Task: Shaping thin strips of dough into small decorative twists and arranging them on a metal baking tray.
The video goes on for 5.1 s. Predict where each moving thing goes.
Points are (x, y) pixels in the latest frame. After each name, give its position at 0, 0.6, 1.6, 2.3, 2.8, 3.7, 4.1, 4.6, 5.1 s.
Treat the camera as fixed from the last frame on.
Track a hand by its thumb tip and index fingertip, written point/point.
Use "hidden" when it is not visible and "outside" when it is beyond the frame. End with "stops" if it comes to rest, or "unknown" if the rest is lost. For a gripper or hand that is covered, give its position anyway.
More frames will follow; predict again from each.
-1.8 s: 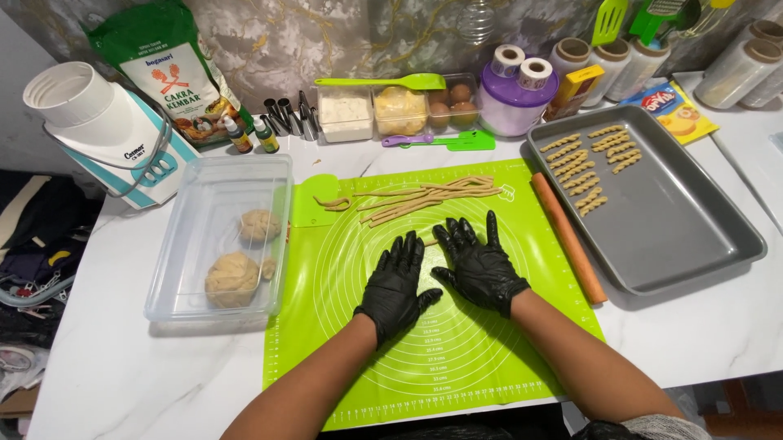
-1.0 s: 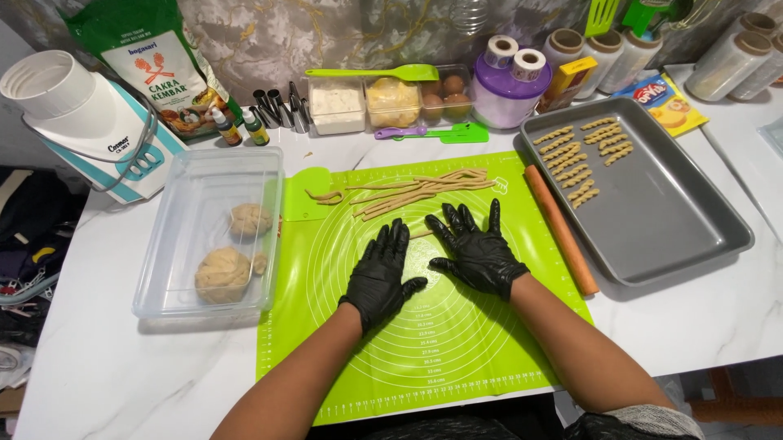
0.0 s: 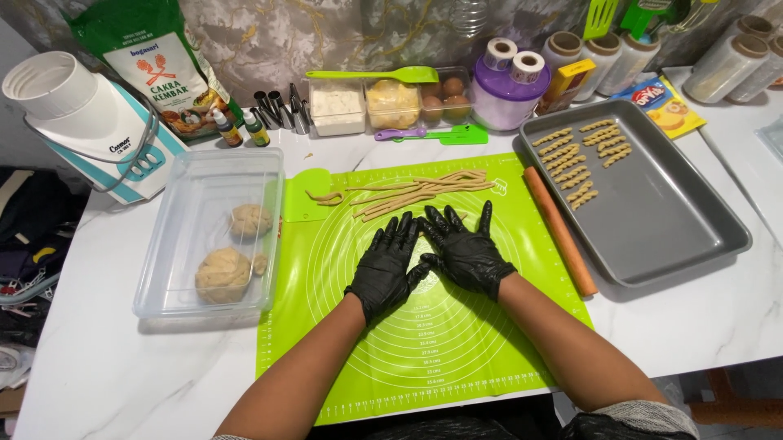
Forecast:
thin dough strip: (427, 240) (426, 233) (421, 261) (424, 258) (421, 256) stops
left hand: (427, 265)/(416, 222) (427, 275)/(415, 229) (396, 306)/(398, 289) (409, 316)/(421, 305) (417, 236)/(442, 218) (399, 240)/(405, 228) (407, 239)/(404, 230) (402, 233)/(401, 229) (392, 230)/(398, 220)
right hand: (421, 258)/(417, 221) (428, 255)/(428, 217) (459, 230)/(449, 222) (439, 248)/(424, 217) (424, 339)/(394, 309) (453, 314)/(430, 309) (439, 312)/(433, 283) (448, 300)/(437, 282) (455, 297)/(447, 292)

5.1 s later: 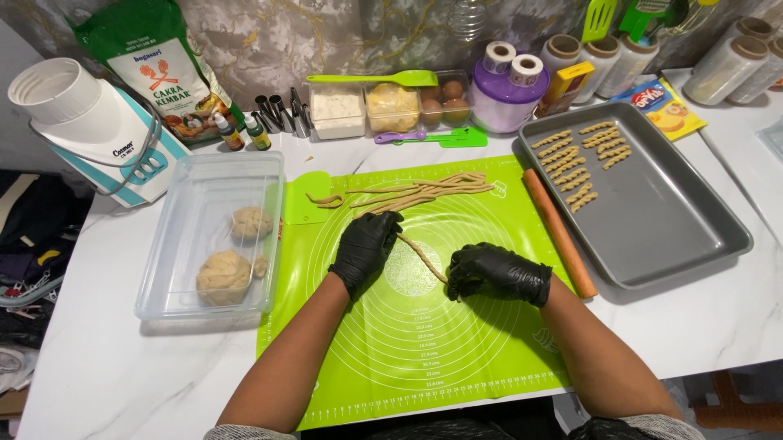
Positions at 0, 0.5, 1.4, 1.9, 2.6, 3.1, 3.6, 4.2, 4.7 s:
left hand: (393, 234)/(399, 224) (423, 250)/(427, 226) (423, 249)/(420, 238) (412, 240)/(406, 230) (415, 243)/(409, 241) (410, 239)/(404, 230) (411, 240)/(408, 235) (411, 243)/(412, 236) (413, 249)/(412, 240)
right hand: (456, 300)/(448, 295) (432, 256)/(436, 241) (445, 262)/(419, 255) (437, 251)/(435, 237) (428, 255)/(431, 235) (437, 241)/(428, 234) (435, 243)/(432, 231) stops

